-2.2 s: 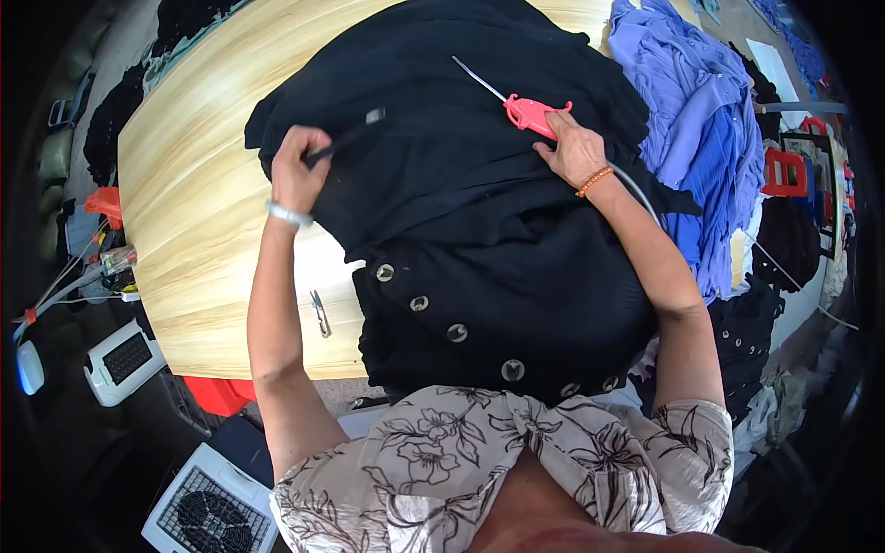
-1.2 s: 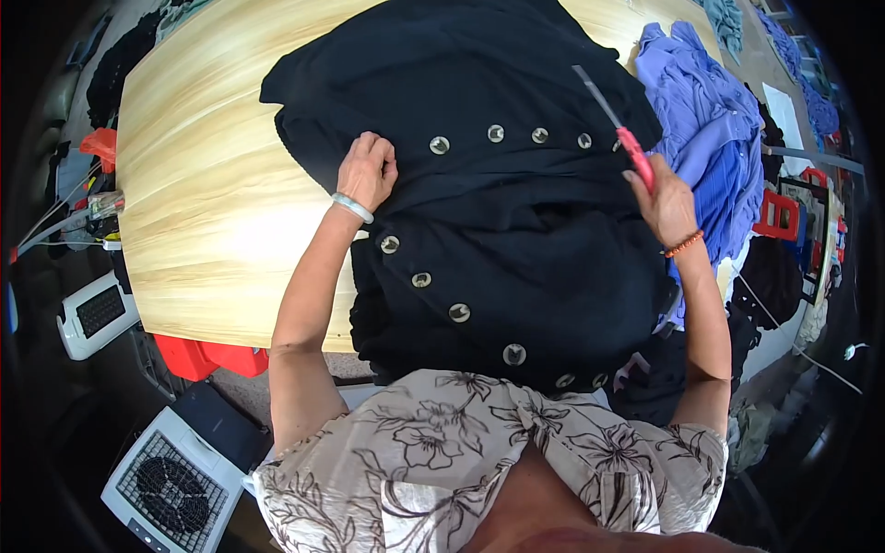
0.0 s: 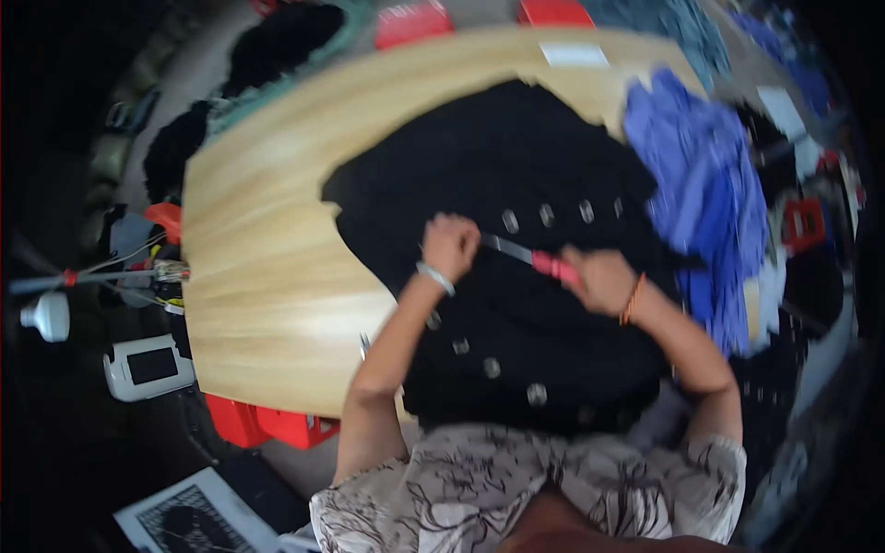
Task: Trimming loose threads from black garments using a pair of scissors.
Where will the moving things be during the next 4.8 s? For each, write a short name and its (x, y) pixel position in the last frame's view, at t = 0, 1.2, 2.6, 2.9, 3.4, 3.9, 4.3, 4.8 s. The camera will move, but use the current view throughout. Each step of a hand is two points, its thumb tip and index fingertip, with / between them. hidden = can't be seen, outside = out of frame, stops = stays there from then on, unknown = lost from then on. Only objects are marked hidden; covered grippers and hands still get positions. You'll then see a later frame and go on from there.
pink air blow gun with metal nozzle: (552, 267) (602, 264) (663, 268) (637, 253) (575, 244) (524, 247) (549, 241) (559, 225)
black buttoned cardigan: (491, 187) (491, 188) (499, 192) (491, 195) (483, 203) (477, 204) (483, 204) (476, 203)
left hand: (472, 236)/(472, 236) (530, 219)/(531, 210) (591, 222)/(594, 202) (441, 256)/(445, 226) (422, 250)/(434, 227) (397, 205)/(406, 190) (432, 296)/(431, 269) (423, 284)/(425, 271)
right hand: (564, 282)/(568, 263) (616, 280)/(619, 269) (665, 281)/(666, 264) (642, 264)/(640, 246) (584, 256)/(577, 235) (545, 251)/(532, 234) (560, 247)/(551, 231) (562, 245)/(558, 219)

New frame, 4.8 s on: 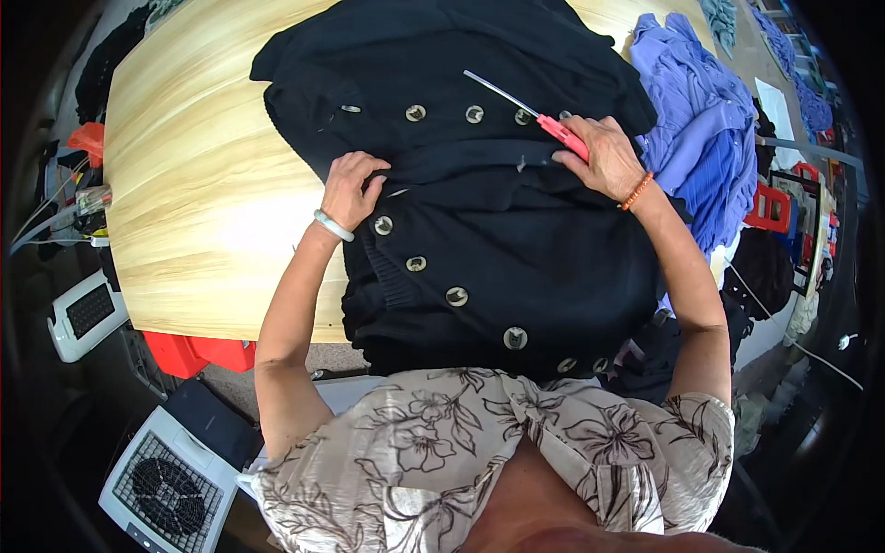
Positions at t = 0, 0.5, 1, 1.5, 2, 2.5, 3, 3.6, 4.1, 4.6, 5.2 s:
pink air blow gun with metal nozzle: (561, 134) (513, 77) (694, 112) (661, 98) (642, 116) (570, 123) (467, 143) (479, 122) (433, 139) (619, 112) (473, 156)
black buttoned cardigan: (449, 90) (458, 88) (458, 94) (481, 81) (457, 80) (457, 80) (457, 80) (459, 80) (450, 84) (458, 82) (447, 81)
left hand: (380, 177)/(385, 162) (379, 133)/(380, 120) (359, 185)/(361, 172) (444, 80)/(452, 52) (573, 95)/(585, 71) (528, 99)/(532, 54) (381, 117)/(364, 75) (327, 119)/(314, 104) (305, 121)/(299, 120) (302, 121)/(298, 118) (325, 122)/(316, 118)
right hand: (560, 157)/(562, 127) (544, 99)/(541, 81) (686, 131)/(690, 93) (659, 111)/(669, 107) (647, 136)/(655, 131) unknown

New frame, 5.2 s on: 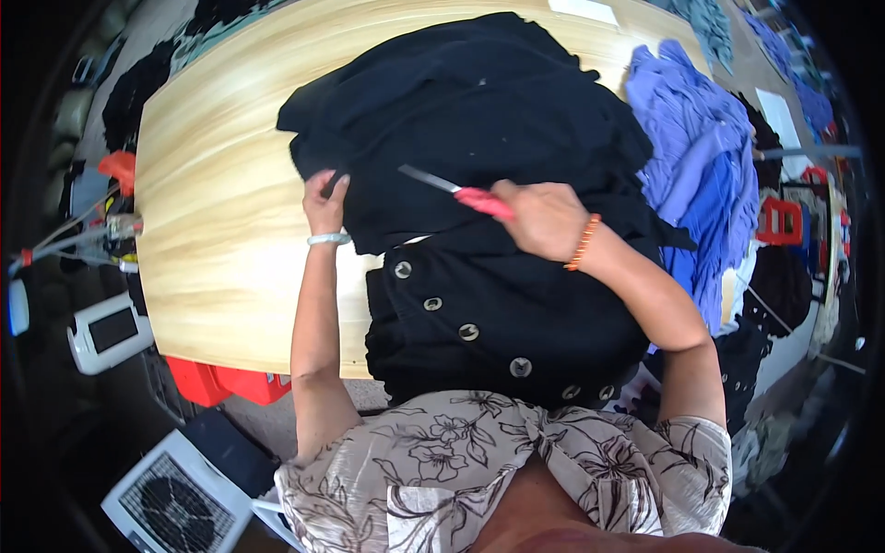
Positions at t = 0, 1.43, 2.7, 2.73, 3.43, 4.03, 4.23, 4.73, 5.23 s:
pink air blow gun with metal nozzle: (483, 203) hidden (597, 116) (590, 113) (686, 67) (546, 182) (492, 190) (539, 127) (576, 146)
black buttoned cardigan: (463, 131) (534, 276) (519, 341) stops
left hand: (352, 171)/(344, 167) (230, 518)/(217, 505) (368, 154)/(358, 133) (368, 154)/(359, 131) (322, 108)/(324, 99) (396, 153)/(387, 145) (396, 158)/(390, 156) (367, 171)/(362, 169) (443, 168)/(443, 153)
right hand: (515, 212)/(514, 201) (712, 350)/(715, 337) (595, 145)/(603, 134) (590, 141)/(599, 129) (658, 74)/(668, 61) (548, 200)/(553, 178) (508, 205)/(514, 184) (548, 137)/(546, 118) (567, 160)/(567, 137)

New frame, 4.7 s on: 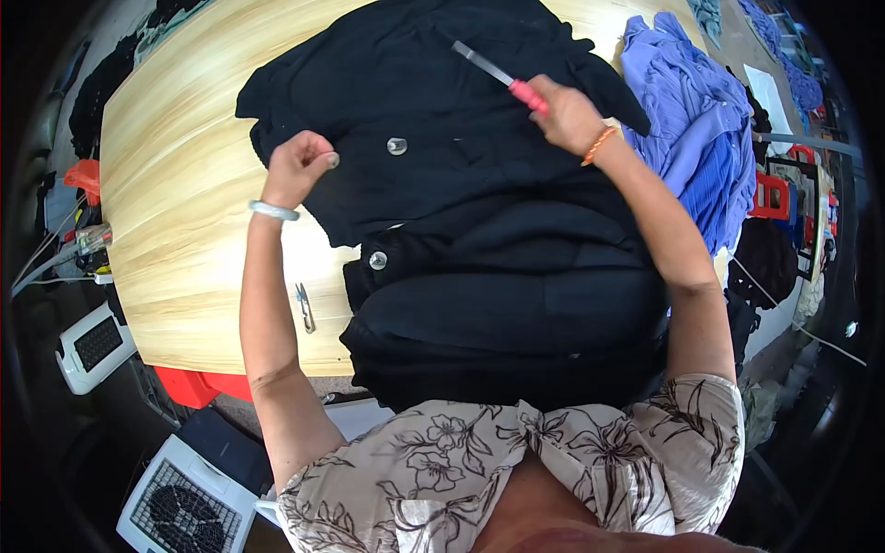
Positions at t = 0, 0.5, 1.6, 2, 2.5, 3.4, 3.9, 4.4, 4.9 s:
pink air blow gun with metal nozzle: (528, 97) (573, 119) (570, 169) (577, 170) (648, 176) (617, 170) (623, 164) stops
black buttoned cardigan: (440, 113) (447, 109) (462, 102) (475, 100) (475, 101) (469, 94) stops
left hand: (337, 153)/(332, 151) (422, 144)/(421, 128) (465, 121)/(465, 116) (486, 141)/(480, 132) (547, 61)/(537, 45) (546, 94)/(552, 78) (566, 71)/(567, 38) (553, 59)/(551, 52) (554, 63)/(548, 54)
right hand: (538, 108)/(536, 87) (563, 135)/(562, 109) (572, 187)/(577, 167) (580, 188)/(582, 166) (641, 187)/(645, 165) (614, 185)/(621, 166) (620, 177)/(629, 161) stops

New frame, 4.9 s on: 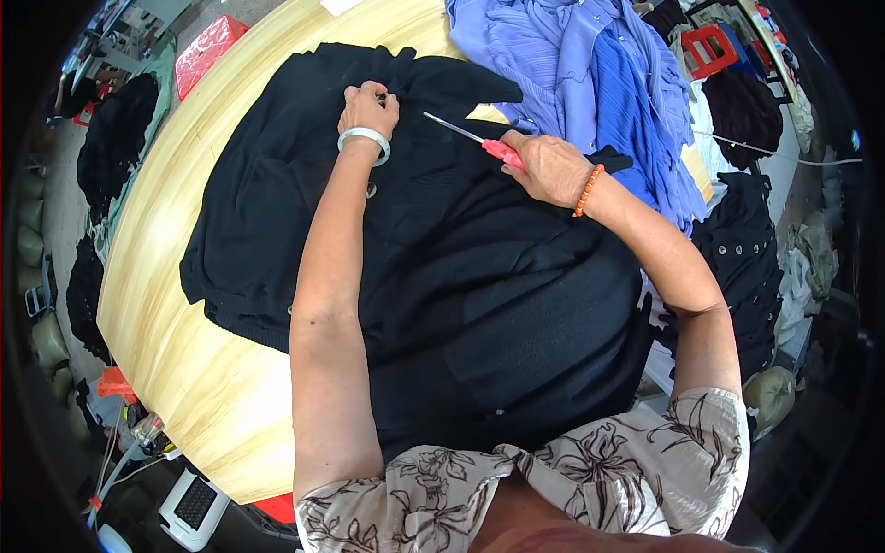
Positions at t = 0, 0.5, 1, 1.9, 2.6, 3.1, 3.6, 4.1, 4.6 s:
pink air blow gun with metal nozzle: (502, 153) (486, 152) (468, 146) (487, 170) (512, 182) (494, 214) (512, 166) (564, 176) (455, 246)
black buttoned cardigan: (335, 182) (334, 182) (331, 183) (333, 187) (336, 188) (336, 188) (336, 188) (336, 192) (337, 212)
left hand: (389, 98)/(381, 91) (385, 104)/(380, 102) (369, 101)/(367, 103) (395, 113)/(396, 111) (384, 173)/(385, 145) (390, 215)/(388, 178) (349, 228)/(338, 206) (431, 125)/(424, 93) (332, 287)/(310, 254)
right hand: (507, 167)/(511, 146) (494, 167)/(494, 145) (477, 162)/(480, 143) (494, 188)/(497, 165) (516, 193)/(517, 171) (507, 228)/(505, 203) (517, 180)/(516, 157) (559, 189)/(553, 164) (469, 256)/(448, 236)

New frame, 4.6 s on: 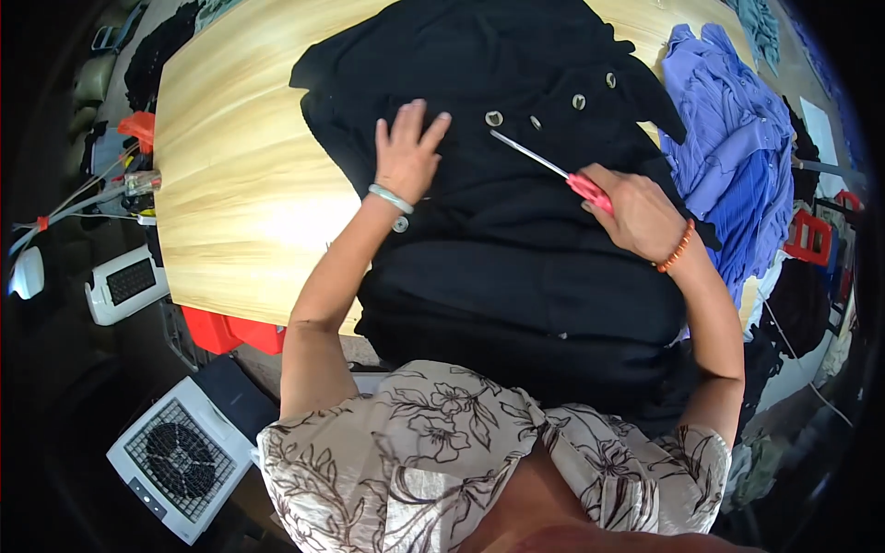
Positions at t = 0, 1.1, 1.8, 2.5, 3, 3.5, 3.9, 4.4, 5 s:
pink air blow gun with metal nozzle: (589, 191) (604, 162) (613, 158) (638, 157) (634, 166) (623, 159) (585, 69) (678, 65) (544, 41)
black buttoned cardigan: (484, 104) (465, 96) (437, 88) (444, 91) (487, 89) (485, 77) (524, 78) (505, 92) (507, 104)
left hand: (434, 156)/(445, 116) (365, 98)/(330, 100) (502, 116)/(507, 100) (487, 9)/outside (376, 53)/(348, 40) (401, 6)/(398, 21) (438, 4)/(435, 14) (281, 159)/(298, 149) (407, 177)/(418, 141)
right hand: (593, 205)/(589, 180) (602, 177)/(597, 150) (606, 172)/(604, 146) (627, 168)/(630, 143) (626, 177)/(629, 152) (616, 172)/(617, 147) (556, 98)/(589, 46) (686, 78)/(691, 68) (572, 58)/(569, 34)

